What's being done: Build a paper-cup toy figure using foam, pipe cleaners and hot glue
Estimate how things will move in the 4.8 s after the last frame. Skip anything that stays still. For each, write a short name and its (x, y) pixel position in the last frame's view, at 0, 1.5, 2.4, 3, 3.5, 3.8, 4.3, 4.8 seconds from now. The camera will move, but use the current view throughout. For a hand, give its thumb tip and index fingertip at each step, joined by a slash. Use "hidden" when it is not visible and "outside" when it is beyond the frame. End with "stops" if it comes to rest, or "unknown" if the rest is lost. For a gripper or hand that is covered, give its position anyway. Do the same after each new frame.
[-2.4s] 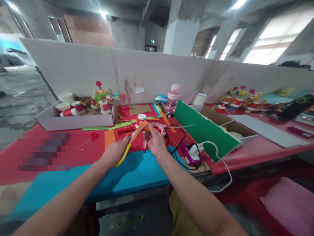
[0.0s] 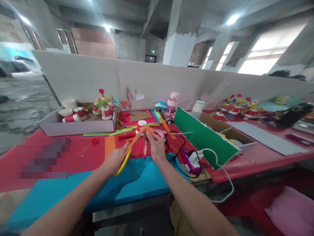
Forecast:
scissors with yellow and red handles: (130, 147) (130, 145) (120, 142) (118, 140) (121, 138) (128, 144) (121, 139) (122, 140)
rolled orange foam piece: (149, 131) (149, 130) (134, 153) (134, 144) (145, 135) (156, 130) (162, 126) (156, 130)
left hand: (130, 152)/(130, 148) (127, 153)/(130, 142) (131, 145)/(129, 140) (132, 146)/(129, 136) (126, 144)/(125, 136) (125, 150)/(128, 139) (123, 144)/(122, 138) (122, 145)/(122, 138)
right hand: (147, 132)/(145, 133) (152, 130)/(150, 131) (133, 146)/(132, 149) (140, 136)/(136, 137) (149, 130)/(148, 132) (161, 124)/(155, 129) (167, 122)/(162, 125) (161, 124)/(154, 130)

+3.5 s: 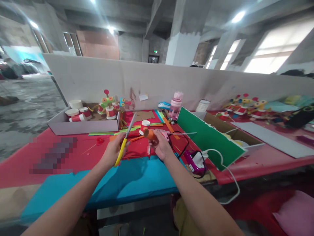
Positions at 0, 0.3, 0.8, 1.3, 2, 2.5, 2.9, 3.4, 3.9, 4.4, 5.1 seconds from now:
scissors with yellow and red handles: (126, 138) (132, 143) (126, 139) (127, 139) (135, 147) stops
rolled orange foam piece: (149, 134) (160, 130) (166, 126) (161, 129) (156, 134) (156, 136) (157, 135) (155, 134) stops
left hand: (130, 143)/(129, 136) (130, 149)/(132, 139) (127, 144)/(126, 138) (127, 144)/(127, 137) (132, 151)/(135, 142) (133, 151)/(135, 143) (134, 153)/(136, 147) (135, 152)/(137, 145) (135, 154)/(137, 148) stops
right hand: (153, 129)/(152, 132) (165, 123)/(159, 129) (171, 122)/(166, 125) (165, 124)/(158, 129) (160, 126)/(155, 135) (158, 128)/(156, 138) (161, 126)/(157, 135) (160, 127)/(156, 132) (161, 127)/(158, 131) (159, 128)/(157, 131) (159, 129)/(158, 130)

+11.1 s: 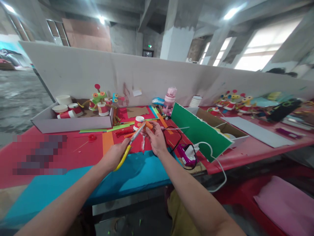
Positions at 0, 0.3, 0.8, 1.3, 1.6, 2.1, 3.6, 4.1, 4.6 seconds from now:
scissors with yellow and red handles: (130, 142) (130, 143) (130, 142) (130, 143) (130, 141) (115, 136) (95, 142) stops
rolled orange foam piece: (148, 127) (148, 127) (147, 128) (147, 128) (146, 128) (150, 129) (139, 139) (142, 135) (141, 136)
left hand: (131, 148)/(130, 145) (129, 148)/(130, 142) (128, 148)/(129, 141) (129, 149)/(129, 144) (130, 147)/(129, 143) (123, 137)/(122, 136) (96, 134)/(96, 135) (100, 131)/(100, 134) (105, 153)/(106, 154)
right hand: (146, 127)/(149, 123) (150, 125)/(151, 123) (147, 127)/(149, 125) (147, 127)/(149, 124) (146, 127)/(149, 124) (155, 122)/(147, 126) (136, 141)/(137, 136) (141, 137)/(141, 132) (140, 138)/(141, 133)

